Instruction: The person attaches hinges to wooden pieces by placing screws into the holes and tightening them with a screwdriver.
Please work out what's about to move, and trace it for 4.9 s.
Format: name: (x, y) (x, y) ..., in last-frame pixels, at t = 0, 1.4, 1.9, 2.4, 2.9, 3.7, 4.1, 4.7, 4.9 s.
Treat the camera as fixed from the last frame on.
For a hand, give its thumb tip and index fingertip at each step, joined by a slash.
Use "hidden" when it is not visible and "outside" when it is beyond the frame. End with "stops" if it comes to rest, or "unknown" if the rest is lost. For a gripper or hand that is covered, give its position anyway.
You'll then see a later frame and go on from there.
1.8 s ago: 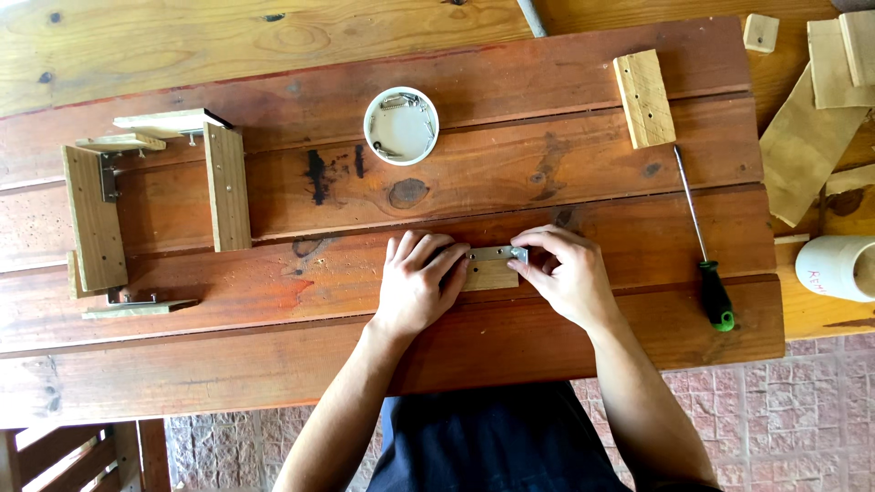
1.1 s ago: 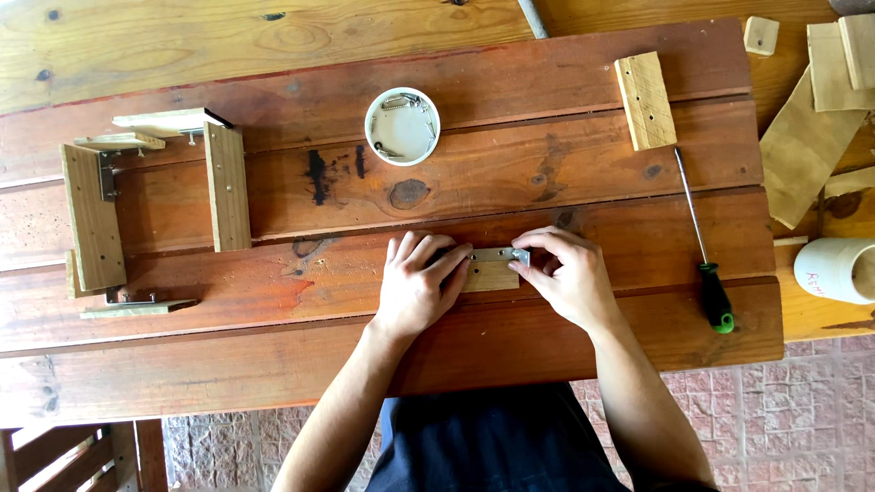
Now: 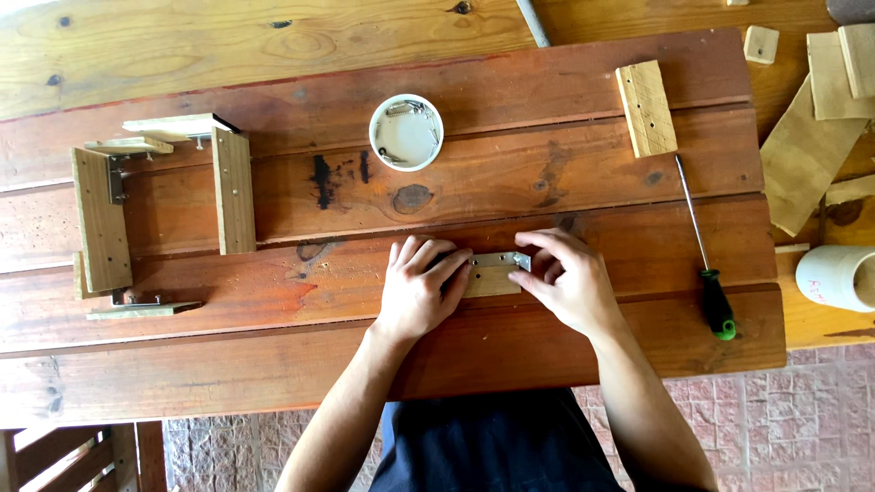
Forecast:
small metal screw: hidden (419, 123) (513, 250) (501, 259) (501, 259) (504, 261) stops
right hand: (515, 273)/(514, 238) (423, 123)/(420, 123) (512, 254)/(515, 243) (507, 260)/(504, 224) (508, 260)/(506, 259) (508, 264)/(502, 261) (502, 262)/(511, 260) (495, 288)/(507, 240) (508, 311)/(520, 231)

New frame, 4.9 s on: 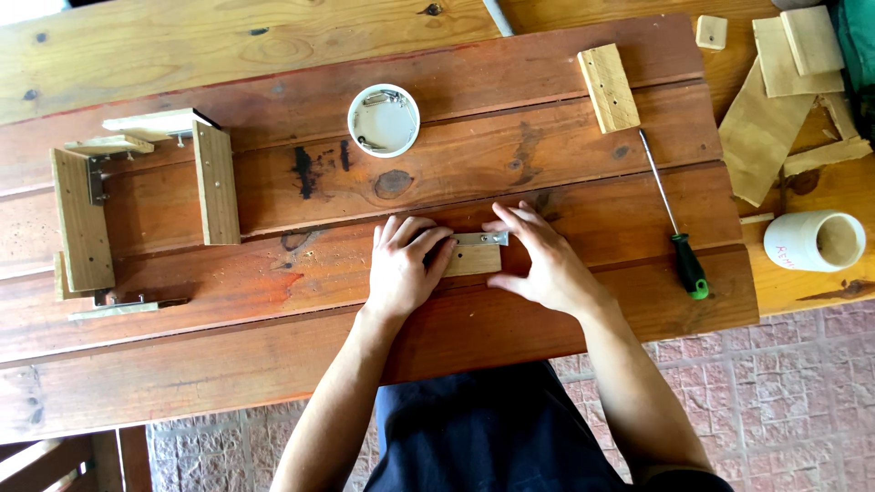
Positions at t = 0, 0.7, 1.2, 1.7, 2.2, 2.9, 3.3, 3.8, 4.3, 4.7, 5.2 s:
small wooden block with holes: (468, 256) (512, 273) (576, 244) (580, 209) (516, 205) (499, 219) (505, 219) stops
metal L-shaped bracket: (495, 238) (545, 254) (592, 222) (596, 187) (532, 187) (523, 201) stops
screwdriver with black and green handle: (678, 236) (678, 236) (678, 236) (679, 240) (631, 304) (602, 312) (604, 318) (615, 315) (599, 318) stops
small metal screw: (484, 238) (532, 255) hidden hidden hidden (518, 216) stops
left hand: (448, 242)/(448, 235) (520, 255)/(517, 252) (579, 230)/(577, 221) (578, 198)/(577, 191) (511, 203)/(512, 193) (502, 221)/(504, 200) stops
right hand: (488, 284)/(493, 202) (537, 293)/(549, 226) (610, 277)/(633, 232) (686, 252)/(705, 227) (646, 314)/(644, 299) (609, 326)/(610, 314) (612, 330)/(607, 320) (620, 325)/(623, 312) (600, 334)/(606, 319) (597, 332)/(612, 320) (601, 328)/(603, 304)

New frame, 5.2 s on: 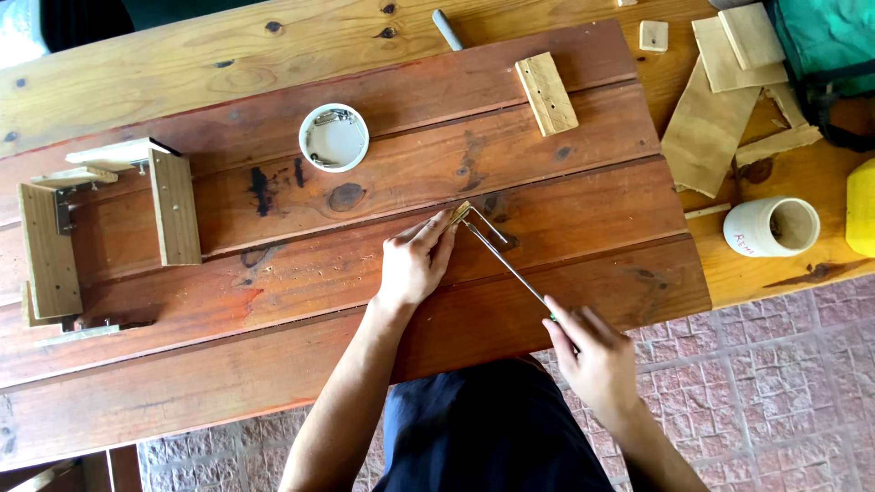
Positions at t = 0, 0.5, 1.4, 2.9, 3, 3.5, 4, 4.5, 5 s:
small wooden block with holes: (453, 220) (457, 222) (454, 221) (447, 223) (444, 220) (394, 229) stops
metal L-shaped bracket: (470, 208) (474, 211) (473, 213) (471, 208) (468, 203) (414, 202) (403, 201) stops
screwdriver with black and green handle: (552, 313) (550, 315) (538, 314) (618, 219) stops
small metal screw: (465, 221) (469, 226) (465, 226) hidden hidden (405, 208) (396, 208) stops
small metal screw: hidden hidden hidden hidden hidden hidden hidden (308, 158) (300, 126)
left hand: (449, 228)/(451, 209) (453, 232)/(453, 212) (450, 230)/(453, 208) (440, 239)/(447, 214) (440, 231)/(447, 208) (379, 226)/(386, 207) stops
right hand: (548, 322)/(547, 299) (548, 330)/(545, 302) (542, 332)/(534, 306) (591, 232)/(611, 202) (564, 231)/(576, 203) (425, 226)/(423, 205) (340, 154)/(334, 152) (316, 157)/(314, 161) (317, 128)/(309, 135)

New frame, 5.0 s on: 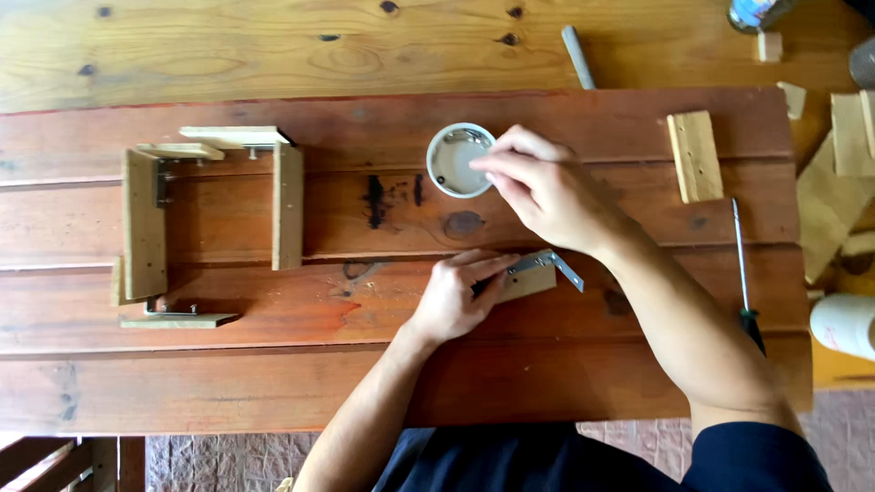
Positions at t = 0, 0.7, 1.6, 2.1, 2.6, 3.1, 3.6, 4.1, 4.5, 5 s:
small wooden block with holes: (522, 279) (536, 277) (540, 275) (540, 273) (544, 273) (572, 285) (645, 275) (605, 257) (544, 255) (533, 257)
metal L-shaped bracket: (548, 257) (558, 264) (565, 263) (562, 259) (564, 261) (598, 268) (671, 251) (628, 233) (568, 236) (555, 239)
screwdriver with black and green handle: (746, 313) (746, 313) (746, 313) (746, 313) (746, 313) (746, 313) (765, 319) (762, 329) (628, 367) (610, 372)
small metal screw: (539, 261) (548, 271) (556, 273) (554, 270) (556, 272) (588, 279) (660, 262) (619, 246) (588, 248) (549, 250)
small metal screw: (473, 167) (525, 298) (529, 286) (534, 290) (532, 291) (555, 283) (577, 275) (600, 268) (567, 270) (528, 274)
left hand: (506, 276)/(518, 261) (509, 283)/(522, 266) (520, 291)/(532, 281) (519, 287)/(526, 277) (519, 291)/(528, 280) (552, 294)/(558, 287) (627, 275)/(637, 272) (584, 261)/(598, 259) (523, 269)/(529, 257) (510, 270)/(518, 259)
right hand: (491, 173)/(480, 178) (535, 300)/(530, 300) (535, 287)/(535, 294) (537, 303)/(543, 292) (536, 295)/(532, 303) (627, 356)/(622, 366) (781, 341)/(824, 331) (800, 350)/(814, 329) (649, 384)/(648, 370) (621, 386)/(620, 375)

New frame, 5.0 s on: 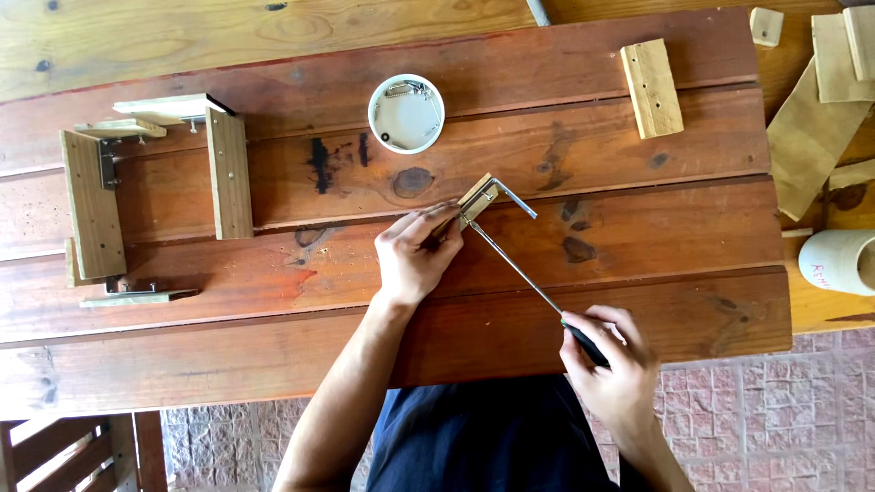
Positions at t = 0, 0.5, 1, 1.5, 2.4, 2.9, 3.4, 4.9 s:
small wooden block with holes: (473, 204) (473, 203) (469, 207) (473, 204) (476, 203) (474, 203) (473, 205) (492, 225)
metal L-shaped bracket: (494, 183) (495, 182) (493, 187) (494, 184) (501, 187) (499, 188) (497, 188) (511, 194)
screwdriver with black and green handle: (565, 317) (563, 320) (561, 324) (557, 324) (566, 323) (544, 325) (552, 325) (682, 271)
left hand: (453, 220)/(456, 206) (457, 221)/(460, 213) (449, 219)/(452, 205) (457, 220)/(462, 214) (463, 228)/(464, 215) (457, 221)/(457, 205) (455, 225)/(455, 209) (475, 227)/(474, 212)
right hand: (570, 327)/(567, 316) (565, 330)/(572, 316) (553, 340)/(565, 309) (563, 336)/(549, 307) (565, 338)/(559, 306) (541, 342)/(540, 311) (552, 339)/(544, 307) (674, 274)/(685, 258)

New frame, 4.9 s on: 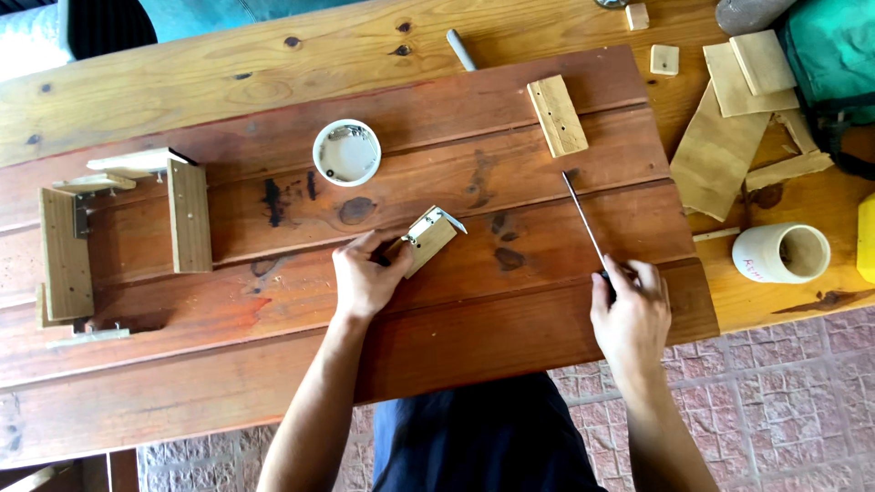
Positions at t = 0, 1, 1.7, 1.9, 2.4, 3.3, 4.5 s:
small wooden block with holes: (425, 242) (408, 253) (380, 262) (372, 260) (355, 257) (353, 270) (362, 257)
metal L-shaped bracket: (439, 213) (445, 255) (419, 256) (419, 252) (406, 242) (399, 260) (408, 257)
small wooden block with holes: (558, 116) (558, 116) (558, 116) (558, 116) (562, 115) (480, 202) (465, 266)
small metal screw: (431, 220) (439, 251) (414, 255) (411, 251) (394, 242) (386, 262) (398, 256)
small metal screw: (413, 241) (416, 242) (389, 252) (384, 249) (366, 247) (354, 261) (367, 248)
left hand: (410, 245)/(407, 231) (418, 281)/(405, 219) (422, 260)/(410, 264) (415, 260)/(397, 252) (398, 242)/(388, 245) (395, 259)/(377, 246) (403, 256)/(401, 230)
right hand: (599, 274)/(605, 258) (448, 263)/(443, 248) (422, 265)/(412, 230) (450, 258)/(442, 236) (572, 143)/(588, 121) (499, 222)/(502, 183) (462, 282)/(473, 258)

